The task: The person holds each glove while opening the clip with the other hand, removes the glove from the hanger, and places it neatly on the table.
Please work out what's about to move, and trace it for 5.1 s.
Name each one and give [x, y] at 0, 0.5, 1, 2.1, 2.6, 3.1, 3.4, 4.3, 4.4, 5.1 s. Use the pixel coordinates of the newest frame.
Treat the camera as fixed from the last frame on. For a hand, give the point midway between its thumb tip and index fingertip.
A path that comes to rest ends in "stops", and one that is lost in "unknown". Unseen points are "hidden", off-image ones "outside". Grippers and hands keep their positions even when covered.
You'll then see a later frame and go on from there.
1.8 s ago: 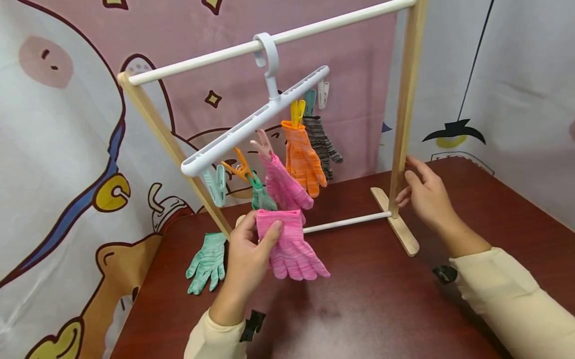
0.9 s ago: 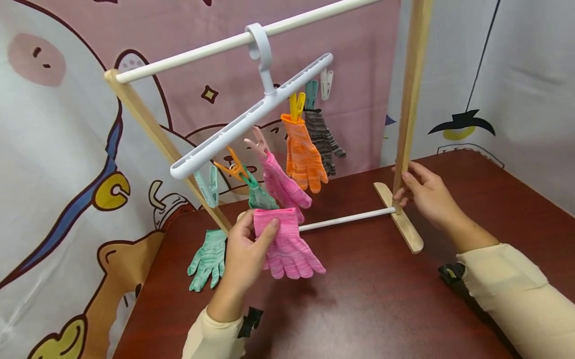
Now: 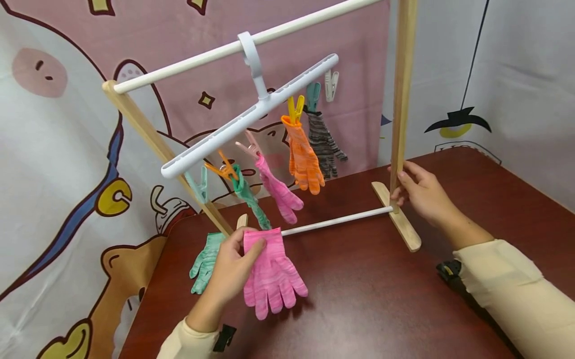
pink knit glove: [271, 273] [274, 288] [272, 284] [268, 286] stops
left hand: [271, 240] [276, 256] [272, 252] [270, 255] [271, 255] [270, 254] [270, 255] [264, 248] [263, 247] [225, 221]

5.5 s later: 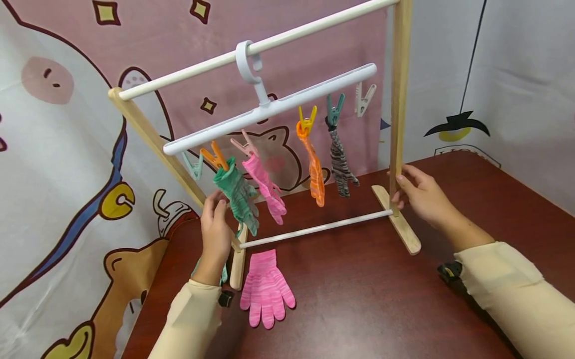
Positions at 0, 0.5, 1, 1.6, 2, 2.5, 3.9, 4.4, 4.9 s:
green knit glove: [238, 196] [238, 196] [240, 203] [255, 218] [277, 222] [281, 223] [281, 232] [281, 236] [281, 237]
left hand: [228, 194] [238, 181] [241, 184] [246, 196] [264, 196] [279, 203] [282, 206] [286, 208] [287, 207]
right hand: [400, 172] [400, 173] [400, 173] [400, 173] [400, 174] [399, 173] [346, 171] [271, 169] [261, 173]

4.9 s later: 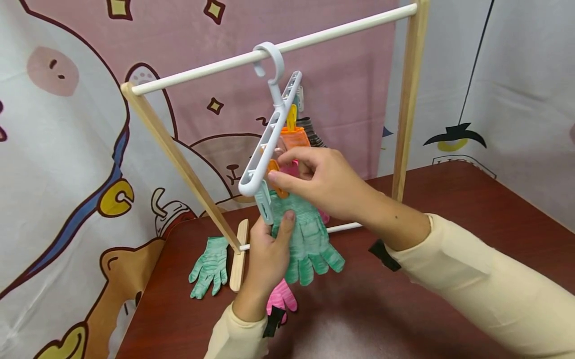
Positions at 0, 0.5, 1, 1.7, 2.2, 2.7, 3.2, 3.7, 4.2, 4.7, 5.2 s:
green knit glove: [305, 236] [306, 236] [308, 236] [303, 240] [300, 236] [300, 237] [300, 235] [304, 236] [315, 247] [326, 260] [329, 271]
left hand: [299, 208] [302, 211] [308, 214] [307, 214] [303, 214] [303, 216] [303, 214] [308, 215] [321, 223] [329, 239] [329, 246]
right hand: [278, 173] [277, 171] [279, 169] [278, 174] [364, 149] [426, 148] [413, 165] [405, 171] stops

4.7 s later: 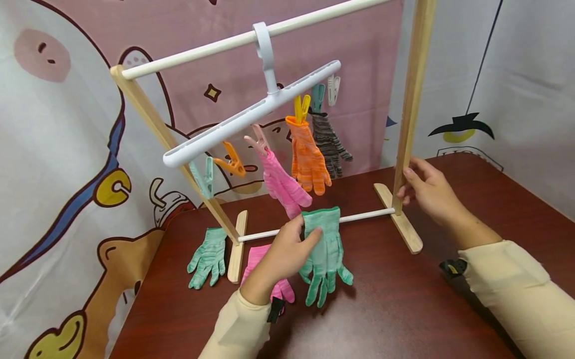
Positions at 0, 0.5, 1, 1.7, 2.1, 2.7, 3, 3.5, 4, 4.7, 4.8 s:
green knit glove: [324, 253] [327, 264] [328, 271] [324, 276] [324, 279] stops
left hand: [328, 232] [328, 239] [324, 244] [318, 249] [317, 253] [317, 251] [318, 251] [313, 243] [290, 226] [255, 182] [256, 179]

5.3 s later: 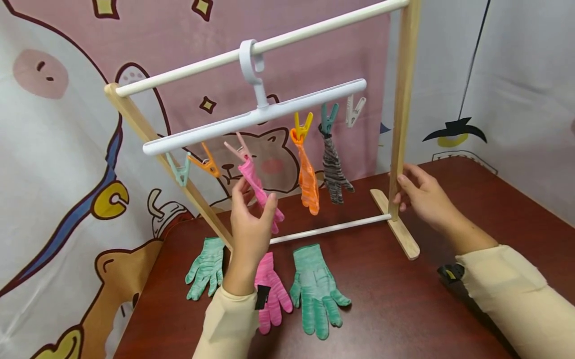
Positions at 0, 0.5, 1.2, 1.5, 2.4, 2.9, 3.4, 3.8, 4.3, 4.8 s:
left hand: [266, 185] [265, 190] [269, 191] [269, 192] [272, 190] stops
right hand: [402, 171] [403, 171] [403, 171] [405, 170] [397, 168] [340, 157] [298, 152] [276, 145] [253, 154] [251, 156]

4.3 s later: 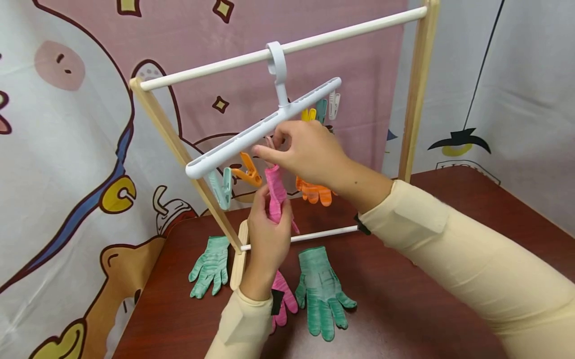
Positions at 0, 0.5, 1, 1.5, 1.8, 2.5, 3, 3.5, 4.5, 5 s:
pink knit glove: [278, 193] [277, 194] [278, 194] [279, 196] [280, 197] [282, 198] [282, 197] [283, 197] [287, 200] [299, 209]
left hand: [289, 192] [289, 192] [290, 193] [291, 196] [290, 199] [291, 199] [291, 197] [292, 198] [295, 199] [305, 204]
right hand: [273, 153] [270, 154] [270, 153] [269, 154] [269, 154] [269, 152] [332, 129] [423, 115] [412, 160] [412, 162]

